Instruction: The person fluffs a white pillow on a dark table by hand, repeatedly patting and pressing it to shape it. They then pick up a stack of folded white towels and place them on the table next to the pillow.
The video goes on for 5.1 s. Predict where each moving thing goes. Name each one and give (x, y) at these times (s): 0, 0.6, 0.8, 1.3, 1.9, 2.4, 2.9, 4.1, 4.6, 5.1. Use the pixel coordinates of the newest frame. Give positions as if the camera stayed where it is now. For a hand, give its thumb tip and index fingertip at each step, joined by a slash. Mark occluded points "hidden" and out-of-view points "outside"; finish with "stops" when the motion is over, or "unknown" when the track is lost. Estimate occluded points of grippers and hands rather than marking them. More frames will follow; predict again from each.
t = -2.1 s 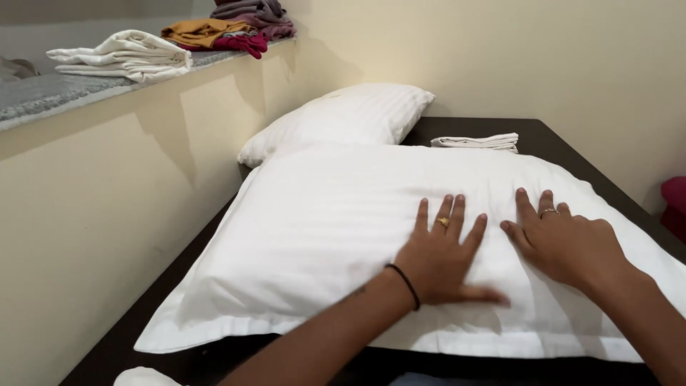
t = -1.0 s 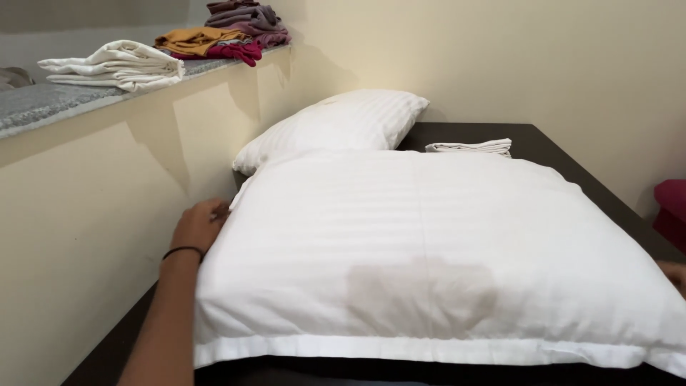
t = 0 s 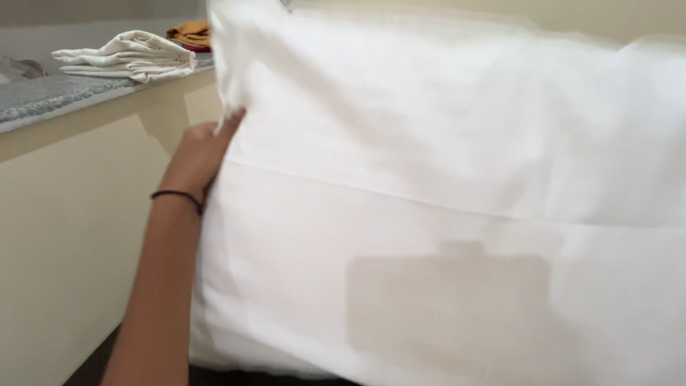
white pillow with bordered pillowcase: (450, 204) (427, 270) (428, 270) (425, 271) (421, 273) (423, 272) (424, 268) (421, 271) (429, 270) (430, 267)
left hand: (245, 117)/(240, 137) (412, 206)/(403, 197) (404, 198)/(396, 202) (398, 184)/(393, 193) (400, 197)/(392, 199) (400, 197)/(393, 199) (395, 186)/(391, 194) (463, 237)/(446, 197) (461, 237)/(443, 197) (360, 189)/(348, 172)

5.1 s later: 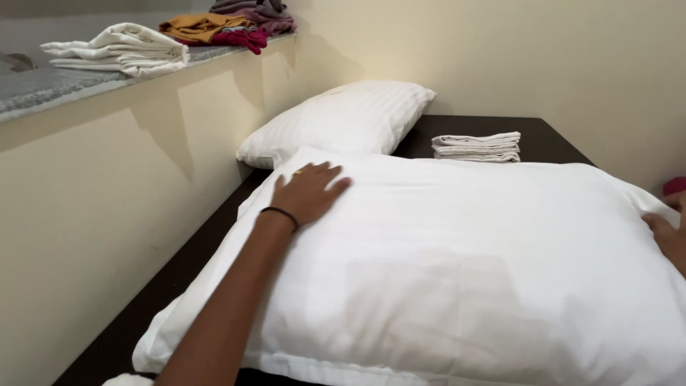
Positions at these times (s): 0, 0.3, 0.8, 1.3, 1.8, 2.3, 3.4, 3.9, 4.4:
white pillow with bordered pillowcase: (423, 263) (424, 265) (422, 263) (418, 271) (418, 272) (422, 272) (417, 274) stops
left hand: (353, 184)/(342, 168) (346, 185)/(349, 181) (376, 195)/(355, 176) (371, 188)/(356, 182) (363, 172)/(362, 174) (396, 167)/(392, 169) (490, 240)/(471, 200) (438, 212)/(429, 187) (477, 360)/(439, 268)
right hand: (656, 225)/(674, 227) (593, 184)/(617, 155) (543, 205)/(546, 204) (540, 200)/(547, 211) (541, 203)/(546, 204) (542, 202)/(546, 204) unknown

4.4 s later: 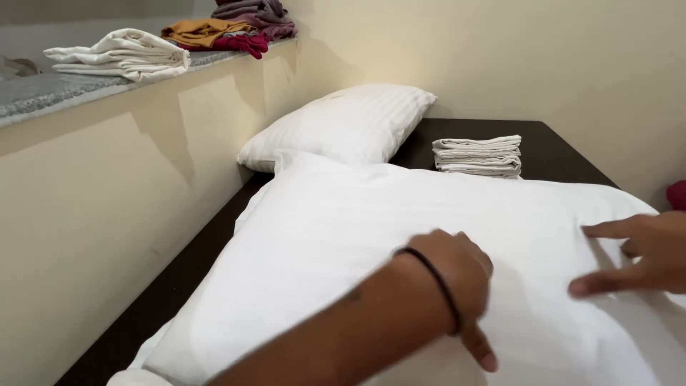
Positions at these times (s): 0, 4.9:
white pillow with bordered pillowcase: (420, 277) (426, 244)
left hand: (484, 361)/(445, 269) (485, 242)/(437, 190)

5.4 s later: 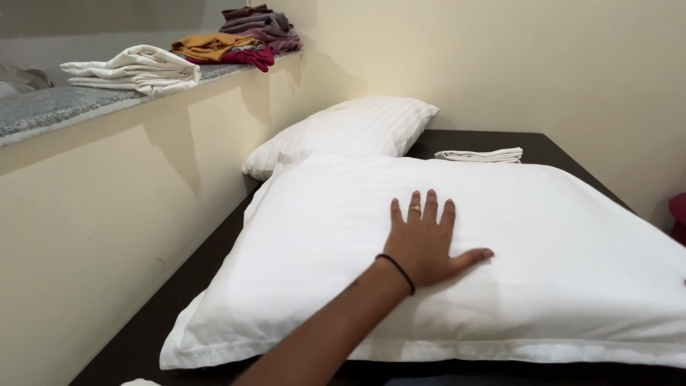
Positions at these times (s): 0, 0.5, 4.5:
white pillow with bordered pillowcase: (434, 255) (432, 256) (416, 278)
left hand: (485, 252)/(444, 199) (372, 198)/(366, 195) (401, 200)/(375, 194)

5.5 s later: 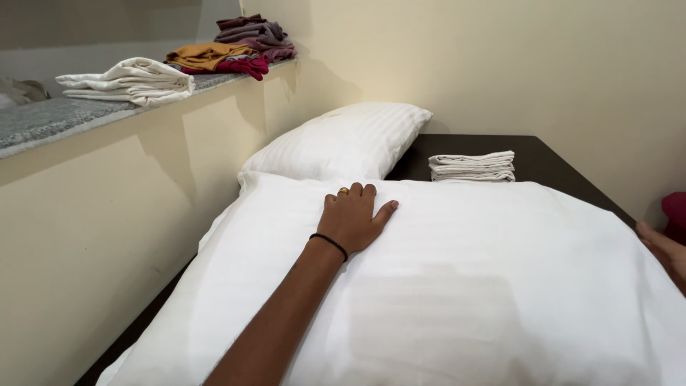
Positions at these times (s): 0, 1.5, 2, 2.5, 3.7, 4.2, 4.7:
left hand: (393, 207)/(368, 200) (393, 206)/(367, 200) (392, 206)/(367, 201) (391, 206)/(366, 199) (391, 207)/(366, 200) (392, 207)/(366, 200) (431, 221)/(394, 199)

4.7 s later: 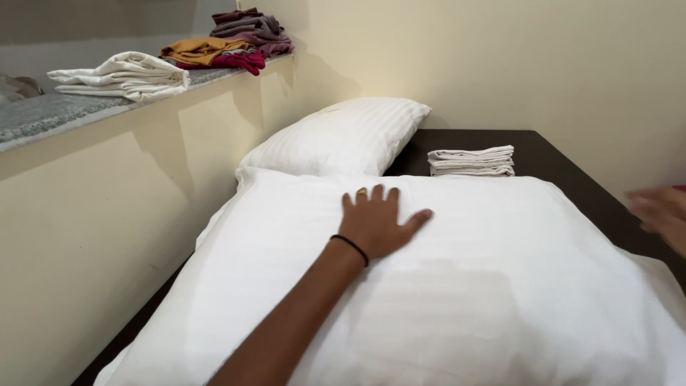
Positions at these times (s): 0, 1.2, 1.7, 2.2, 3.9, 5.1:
white pillow with bordered pillowcase: (409, 279) (420, 283) (393, 129) (449, 257) (447, 258) (433, 283)
left hand: (430, 217)/(393, 195) (251, 198)/(233, 222) (211, 161)/(212, 141) (340, 157)/(336, 148) (306, 194)/(295, 196) (458, 212)/(428, 197)
right hand: (634, 204)/(631, 200) (629, 226)/(628, 255) unknown

